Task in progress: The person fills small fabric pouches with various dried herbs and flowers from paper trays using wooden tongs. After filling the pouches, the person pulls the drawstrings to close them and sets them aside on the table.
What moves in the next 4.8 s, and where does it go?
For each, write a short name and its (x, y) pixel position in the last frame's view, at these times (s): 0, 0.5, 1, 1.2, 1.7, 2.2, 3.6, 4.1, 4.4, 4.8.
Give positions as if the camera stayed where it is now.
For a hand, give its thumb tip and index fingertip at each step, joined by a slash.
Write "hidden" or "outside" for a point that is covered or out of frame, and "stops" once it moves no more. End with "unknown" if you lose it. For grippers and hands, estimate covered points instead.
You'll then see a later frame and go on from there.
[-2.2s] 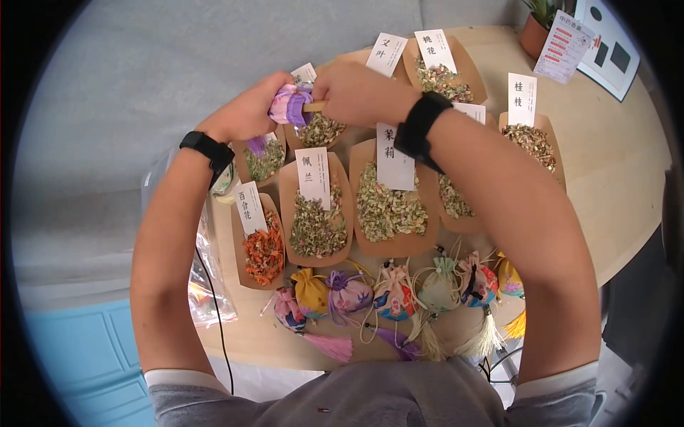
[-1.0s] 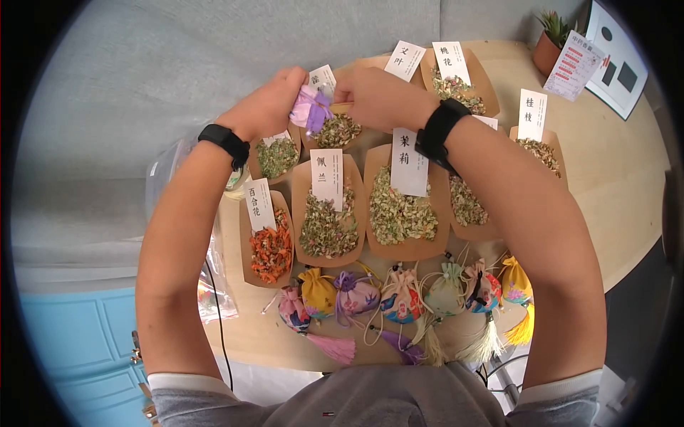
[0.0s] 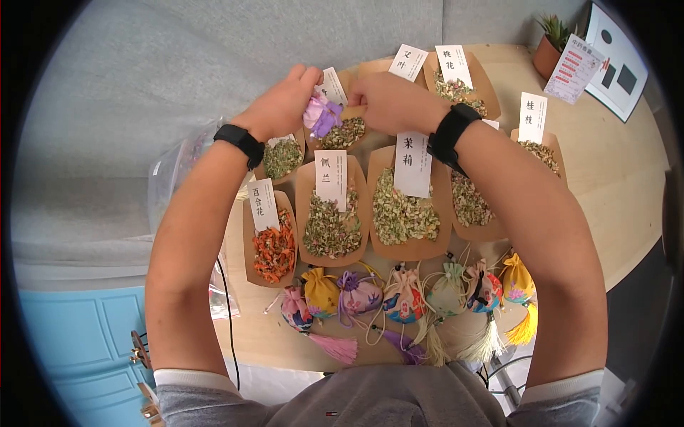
wooden tongs: (355, 111) (360, 60) (126, 144) (144, 166) (533, 250) (574, 260) outside outside (412, 419) (468, 372)
pink and purple pouch with purple tassel: (322, 114) (287, 97) (167, 212) (198, 207) (233, 186) stops
yellow pouch with yellow tassel: (517, 280) (517, 280) (517, 280) (517, 280) (517, 280) (517, 280) (420, 388) (413, 382) (397, 381) (406, 379)
left hand: (303, 107)/(318, 82) (279, 114)/(270, 77) (160, 229)/(170, 215) (189, 219)/(196, 211) (237, 207)/(238, 196) (362, 347)/(372, 334) (393, 396)/(393, 381) (377, 406)/(383, 390) (367, 400)/(356, 389) (361, 407)/(344, 405)
right hand: (358, 108)/(358, 105) (363, 106)/(376, 107) (149, 196)/(160, 171) (166, 221)/(178, 199) (471, 298)/(490, 278) (544, 286)/(554, 281) (391, 402)/(411, 406) (401, 401)/(420, 409) (405, 406)/(404, 402) (399, 405)/(416, 391)

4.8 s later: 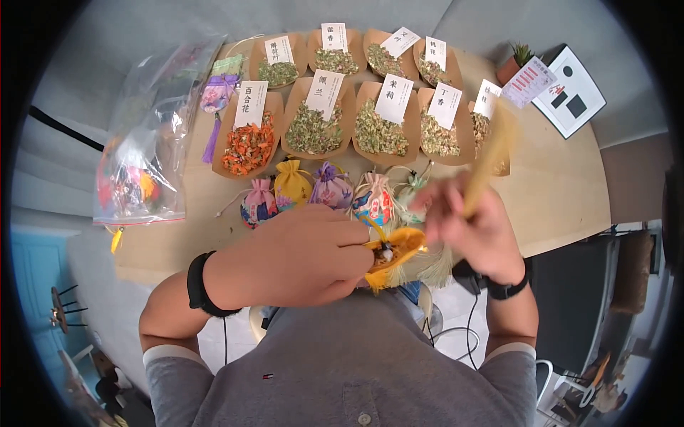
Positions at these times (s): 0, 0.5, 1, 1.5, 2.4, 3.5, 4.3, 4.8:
wooden tongs: (484, 165) (492, 242) (400, 119) (465, 107) (487, 103) (413, 44) (420, 61) (426, 62)
yellow pouch with yellow tassel: (393, 259) (364, 205) (366, 175) (365, 147) (386, 50) (383, 38) (390, 43) (391, 42)
left hand: (356, 281)/(342, 270) (318, 227)/(316, 221) (359, 241)/(362, 158) (374, 176)/(366, 97) (367, 39)/(399, 35) (372, 43)/(402, 35) (382, 38)/(407, 35) (383, 37)/(408, 34)
right hand: (420, 236)/(430, 226) (454, 301)/(475, 251) (399, 184)/(410, 166) (411, 151)/(427, 145) (471, 117)/(475, 129) (420, 54)/(414, 50) (430, 65)/(424, 60) (433, 73)/(430, 63)

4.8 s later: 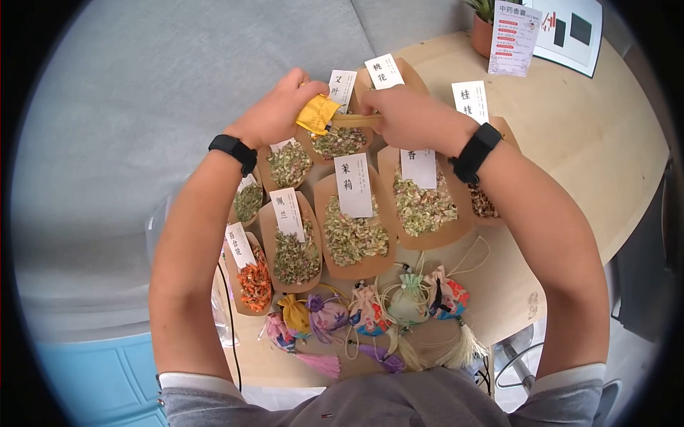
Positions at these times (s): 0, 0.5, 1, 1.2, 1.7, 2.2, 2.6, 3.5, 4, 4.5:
wooden tongs: (361, 121) (357, 120) (375, 119) (374, 103) (123, 257) (185, 303) (431, 285) (468, 344) (476, 423) (385, 417)
yellow pouch with yellow tassel: (317, 114) (315, 115) (303, 113) (277, 109) (157, 304) (202, 266) (214, 249) (208, 277) stops
cream floral pouch with black cord: (447, 296) (447, 296) (447, 296) (447, 296) (447, 296) (447, 296) (447, 296) (434, 336) (402, 360) (401, 367)
left hand: (305, 116)/(325, 93) (304, 119)/(324, 94) (295, 121)/(309, 91) (271, 123)/(269, 88) (171, 313)/(146, 282) (196, 278)/(188, 269) (226, 272)/(223, 255) (396, 378)/(391, 358) (349, 378)/(357, 381) (355, 402)/(361, 393)
right hand: (376, 130)/(367, 117) (381, 123)/(366, 117) (398, 124)/(388, 116) (384, 132)/(390, 121) (166, 308)/(160, 283) (215, 345)/(213, 324) (404, 324)/(415, 314) (412, 375)/(434, 363) (397, 394)/(421, 396) (402, 400)/(384, 401)

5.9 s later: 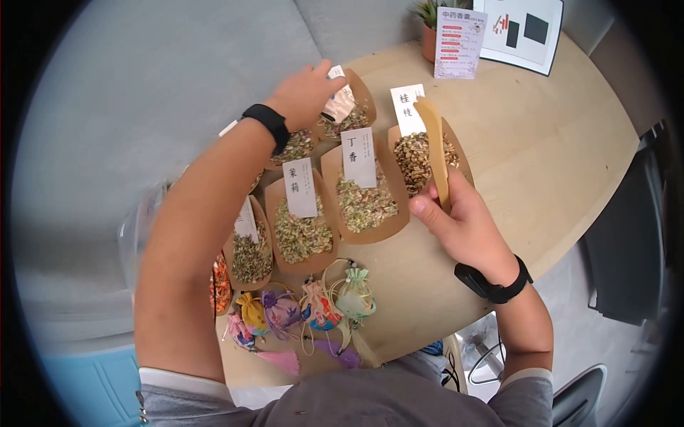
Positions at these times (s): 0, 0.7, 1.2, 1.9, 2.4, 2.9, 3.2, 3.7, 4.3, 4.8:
wooden tongs: (437, 158) (369, 109) (348, 104) (359, 96) (347, 86) (342, 87) (344, 97) (362, 104) (361, 38) (95, 247)
cream floral pouch with black cord: (339, 101) (313, 90) (320, 93) (325, 84) (314, 82) (316, 78) (326, 81) (336, 85) (299, 75) (124, 290)
left hand: (307, 105)/(337, 82) (294, 103)/(326, 76) (297, 98)/(332, 75) (307, 91)/(336, 70) (307, 63)/(320, 63) (312, 58)/(322, 60) (318, 61)/(325, 65) (330, 63)/(334, 59) (268, 54)/(279, 52) (123, 298)/(123, 282)
right hand: (414, 199)/(429, 194) (387, 125)/(387, 121) (362, 105)/(354, 102) (368, 106)/(363, 103) (353, 94)/(344, 89) (352, 96)/(342, 90) (361, 102)/(349, 95) (379, 106)/(369, 100) (327, 97)/(365, 84) (116, 290)/(117, 260)

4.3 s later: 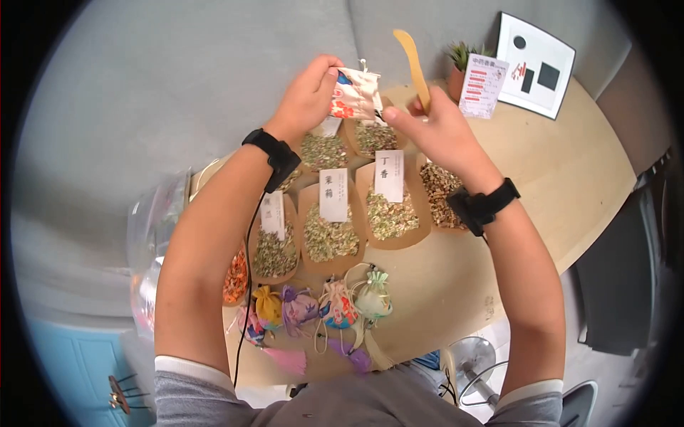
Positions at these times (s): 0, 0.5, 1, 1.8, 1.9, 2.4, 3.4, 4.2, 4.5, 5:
wooden tongs: (417, 75) (129, 203) (165, 261) (385, 257) (389, 258) (412, 311) (356, 403) (385, 408) (436, 302) (421, 345)
cream floral pouch with black cord: (354, 94) (142, 259) (193, 262) stops
light green pouch with cream tassel: (373, 296) (373, 296) (373, 296) (373, 296) (371, 291) (360, 348) (334, 380) (347, 376) (348, 345) (335, 321)
left hand: (334, 70)/(341, 70) (140, 266)/(142, 250) (187, 279)/(180, 265) (333, 350)/(337, 328) (338, 346)/(341, 324) (353, 353)/(348, 336) (333, 384)/(331, 369) (325, 379)/(319, 368) (325, 361)/(322, 353) (306, 332)/(313, 329)
right hand: (385, 117)/(411, 112) (139, 254)/(147, 224) (180, 307)/(186, 288) (377, 297)/(392, 283) (379, 300)/(393, 286) (374, 346)/(387, 333) (344, 375)/(338, 377) (374, 379)/(370, 376) (375, 342)/(397, 328) (406, 399)/(394, 369)

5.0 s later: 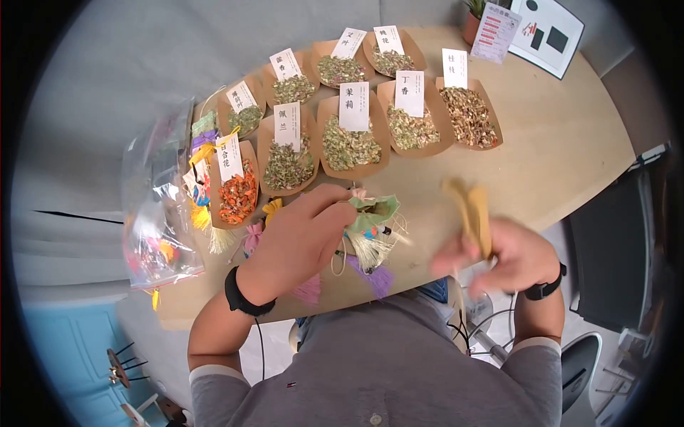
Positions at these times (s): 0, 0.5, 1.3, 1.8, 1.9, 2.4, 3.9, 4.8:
wooden tongs: (476, 224) (446, 136) (550, 150) (523, 153) (516, 151) (506, 137) (499, 128) (507, 136)
light green pouch with cream tassel: (371, 213) (423, 185) (475, 93) (480, 110) (479, 106) (471, 91) (474, 97) (475, 75)
left hand: (337, 229)/(349, 219) (426, 230)/(431, 150) (459, 96)/(485, 75) (462, 94)/(490, 93) (461, 91)/(490, 90) (453, 89)/(484, 81) (453, 79)/(488, 83) (451, 72)/(487, 61)
right hand: (462, 297)/(449, 256) (439, 189)/(452, 173) (526, 158)/(529, 168) (513, 169)/(510, 180) (516, 172)/(511, 178) (513, 165)/(509, 146) (510, 141)/(504, 129) (523, 162)/(517, 149)

